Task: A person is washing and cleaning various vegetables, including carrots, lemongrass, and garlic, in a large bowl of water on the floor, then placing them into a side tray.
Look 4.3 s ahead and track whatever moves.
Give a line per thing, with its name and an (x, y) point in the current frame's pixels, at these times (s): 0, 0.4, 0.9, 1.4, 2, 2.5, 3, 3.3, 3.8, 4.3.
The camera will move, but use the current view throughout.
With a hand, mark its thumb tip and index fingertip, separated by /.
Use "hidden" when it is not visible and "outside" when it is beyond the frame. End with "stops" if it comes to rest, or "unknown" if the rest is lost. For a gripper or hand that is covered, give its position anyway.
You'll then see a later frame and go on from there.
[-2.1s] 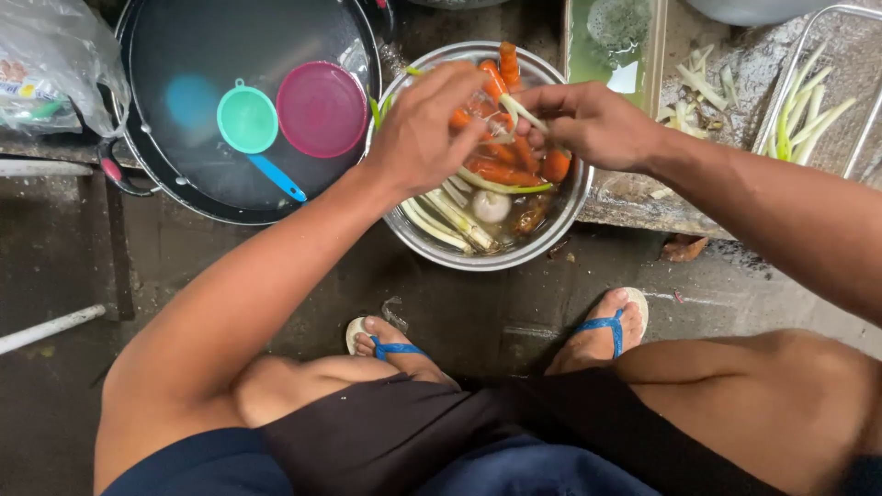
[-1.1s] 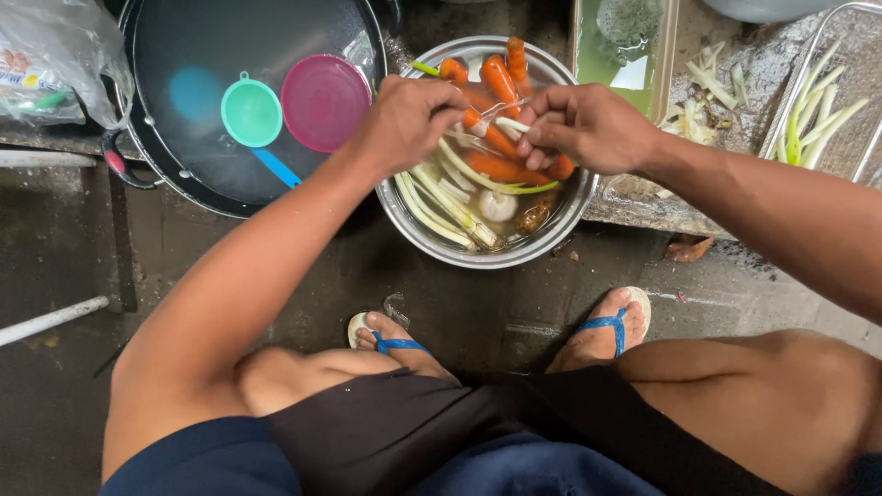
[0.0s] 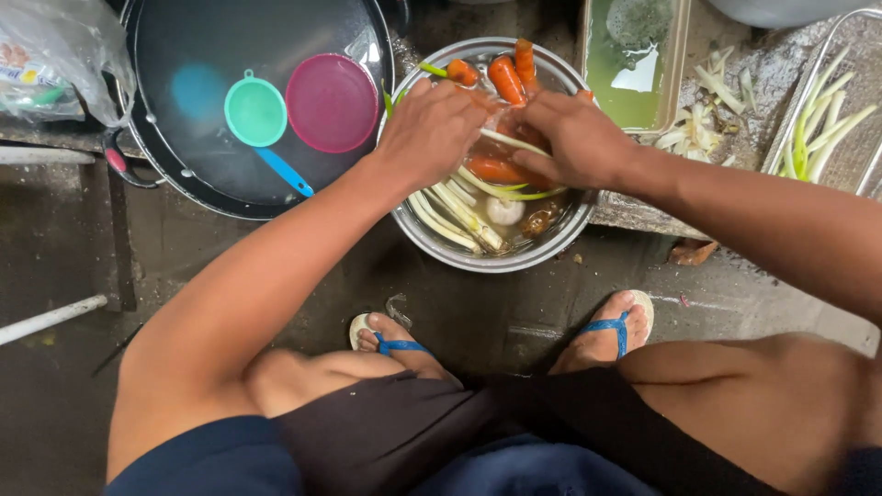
pale green-tipped stalk: (513, 141) (513, 135) (513, 128) (485, 148) hidden hidden hidden hidden hidden hidden
left hand: (481, 124)/(489, 112) (503, 132)/(493, 125) (464, 118)/(447, 136) (456, 141)/(450, 139) (533, 104)/(529, 111) (455, 144)/(441, 135) (440, 153)/(428, 138) (411, 208)/(400, 197) (400, 167)/(402, 142) (445, 157)/(442, 90)
right hand: (515, 157)/(524, 134) (506, 145)/(511, 123) (563, 149)/(586, 145) (512, 171)/(525, 162) (673, 130)/(701, 123) (836, 135)/(855, 137) (835, 78)/(840, 88) (573, 110)/(576, 103) (459, 178)/(473, 166) (504, 184)/(494, 174)

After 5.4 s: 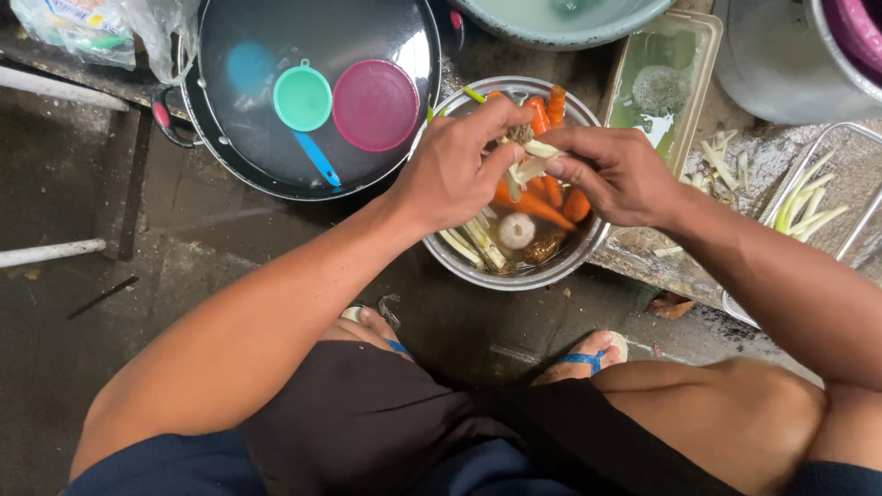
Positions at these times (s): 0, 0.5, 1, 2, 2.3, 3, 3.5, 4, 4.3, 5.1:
long white and green stalk: (544, 150) (590, 132) (559, 141) (536, 142) (551, 157) (561, 150) (598, 101) (582, 116) stops
pale stalk with brown root: (524, 168) (543, 132) (565, 89) stops
left hand: (518, 145)/(529, 121) (493, 172)/(504, 138) (526, 135)/(538, 120) (477, 134)/(469, 150) (543, 164)/(553, 136) (530, 142)/(532, 151) (459, 112)/(467, 138) (569, 131)/(571, 127) (552, 127)/(555, 137) (518, 126)/(501, 140)
right hand: (550, 165)/(532, 152) (589, 153)/(588, 141) (576, 157)/(551, 151) (591, 169)/(562, 164) (569, 169)/(558, 156) (610, 147)/(604, 143) (676, 103)/(679, 101) (644, 114)/(648, 111) (646, 113)/(646, 112) (657, 113)/(659, 112)

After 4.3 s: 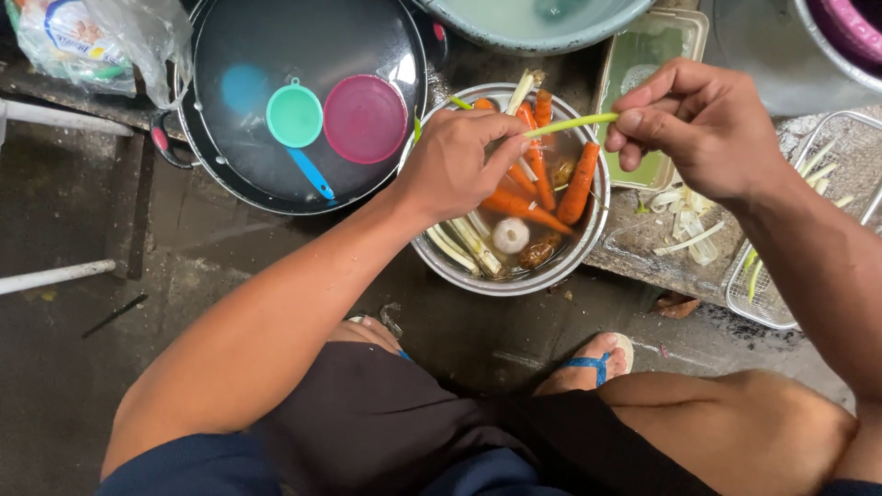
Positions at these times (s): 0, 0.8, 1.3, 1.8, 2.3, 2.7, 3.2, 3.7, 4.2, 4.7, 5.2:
long white and green stalk: (551, 128) (551, 125) (556, 122) (576, 137) (552, 141) (546, 132) (548, 131) (586, 126) (609, 120) (552, 150) (545, 156)
left hand: (526, 139)/(531, 149) (494, 140)/(479, 153) (475, 134)/(472, 149) (508, 146)/(523, 132) (558, 127)/(535, 139) (528, 122)/(524, 142) (484, 111)/(484, 119) (433, 84)/(432, 93) (436, 162)/(439, 167) (523, 149)/(529, 151) (492, 126)/(503, 135)
right hand: (621, 120)/(621, 119) (632, 120)/(634, 119) (639, 117)/(643, 119) (574, 171)/(566, 127) (561, 156)/(558, 163) (548, 159)/(552, 163) (560, 147)/(553, 160) (597, 144)/(588, 157) (625, 132)/(607, 140) (571, 157)/(559, 156) (570, 163)/(561, 141)

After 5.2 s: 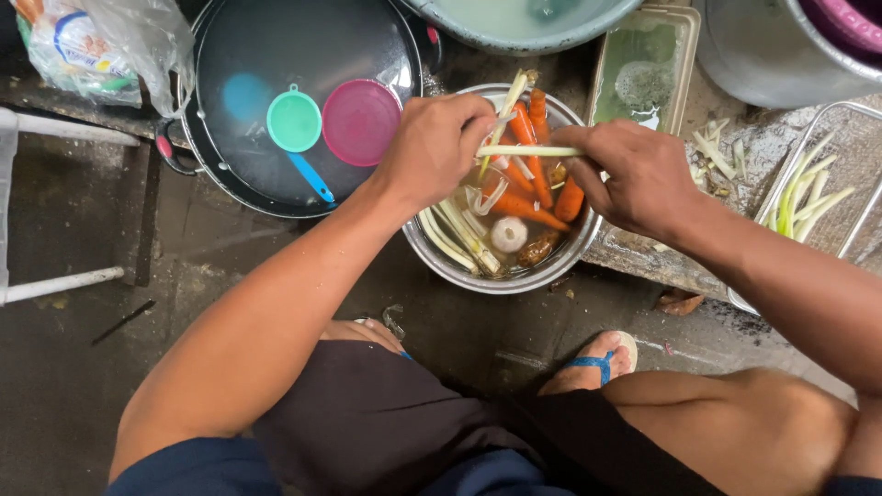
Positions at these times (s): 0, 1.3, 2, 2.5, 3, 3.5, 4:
long white and green stalk: (540, 152) (481, 180) (504, 176) (523, 172) (500, 153) (515, 158) (528, 155)
left hand: (486, 123)/(498, 132) (461, 181)/(456, 190) (470, 177)/(462, 186) (461, 147)/(439, 168) (428, 150)/(416, 173) (497, 156)/(504, 153) (509, 151)/(518, 155)
right hand: (566, 158)/(555, 136) (506, 188)/(505, 180) (499, 188)/(500, 183) (533, 183)/(526, 149) (536, 163)/(539, 169) (531, 169)/(532, 172) (535, 168)/(525, 180)

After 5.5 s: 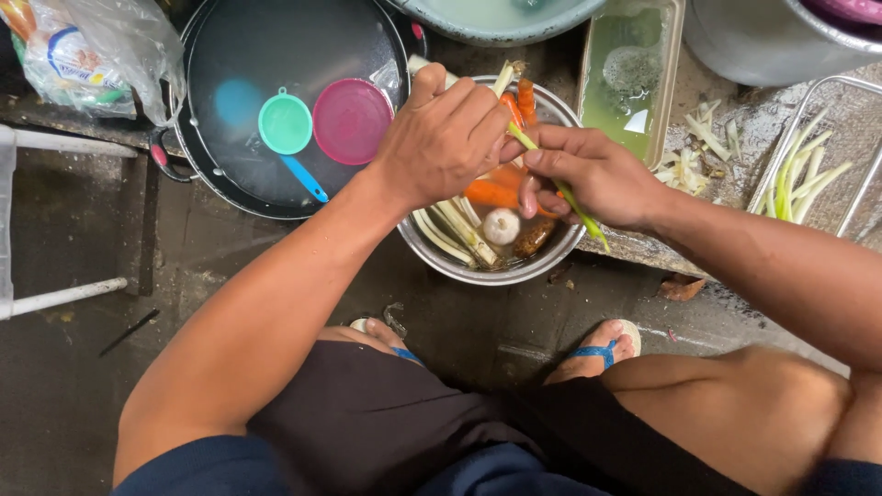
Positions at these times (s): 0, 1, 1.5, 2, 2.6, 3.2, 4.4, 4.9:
long white and green stalk: (521, 136) (500, 76) (507, 87) (514, 84) (518, 91) (527, 100) (790, 119) (814, 204)
left hand: (514, 123)/(491, 125) (517, 107)/(523, 117) (497, 116)/(504, 131) (514, 120)/(520, 117) (509, 121)/(501, 134) (483, 109)/(481, 115) (442, 190)/(447, 195) (466, 181)/(437, 175)
right hand: (527, 157)/(499, 163) (506, 134)/(501, 131) (501, 147)/(500, 137) (507, 152)/(513, 126) (506, 161)/(513, 147) (531, 127)/(526, 130) (794, 164)/(795, 161) (810, 184)/(854, 219)

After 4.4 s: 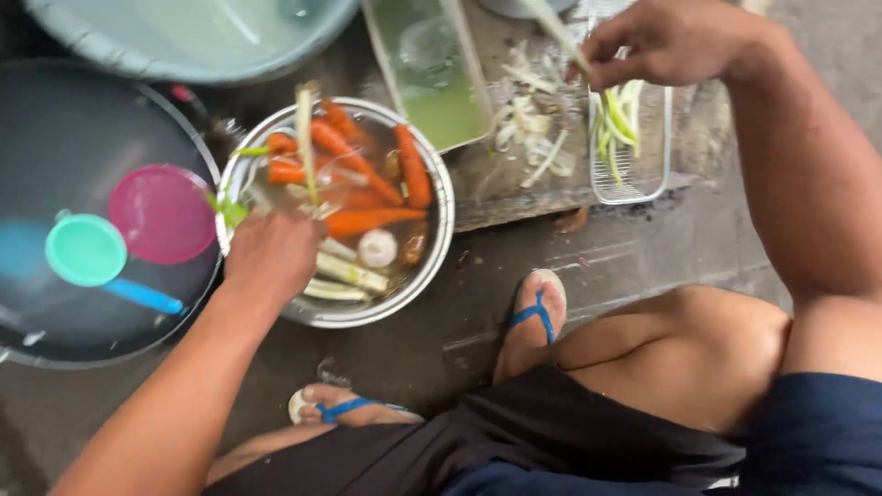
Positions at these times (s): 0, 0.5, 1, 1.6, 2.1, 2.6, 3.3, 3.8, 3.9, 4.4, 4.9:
long white and green stalk: (568, 47) (632, 106) hidden hidden hidden hidden hidden hidden hidden hidden hidden
pale stalk with brown root: (306, 143) (306, 143) (306, 143) (306, 143) (306, 143) (306, 143) (315, 135) (349, 209) (347, 207) (340, 214) (331, 206)
clump of pale stalk peelings: hidden hidden (336, 190) (279, 188) (333, 200) (432, 136) hidden hidden hidden hidden hidden
left hand: (298, 240)/(307, 242) (315, 222)/(283, 229) (312, 226)/(311, 212) (265, 202)/(272, 207) (311, 196)/(319, 201) (383, 164)/(405, 127) (331, 170)/(326, 176) (339, 229)/(330, 237) (335, 233)/(337, 211) (322, 228)/(322, 229) (312, 206)/(324, 203)
right hand: (589, 87)/(590, 82) (622, 89)/(667, 106) (395, 219)/(385, 201) (347, 197)/(311, 177) (360, 202)/(351, 194) (427, 133)/(427, 114) (478, 144)/(475, 129) (365, 215)/(334, 192) (364, 214)/(345, 199) (344, 223)/(334, 215) (339, 196)/(352, 204)

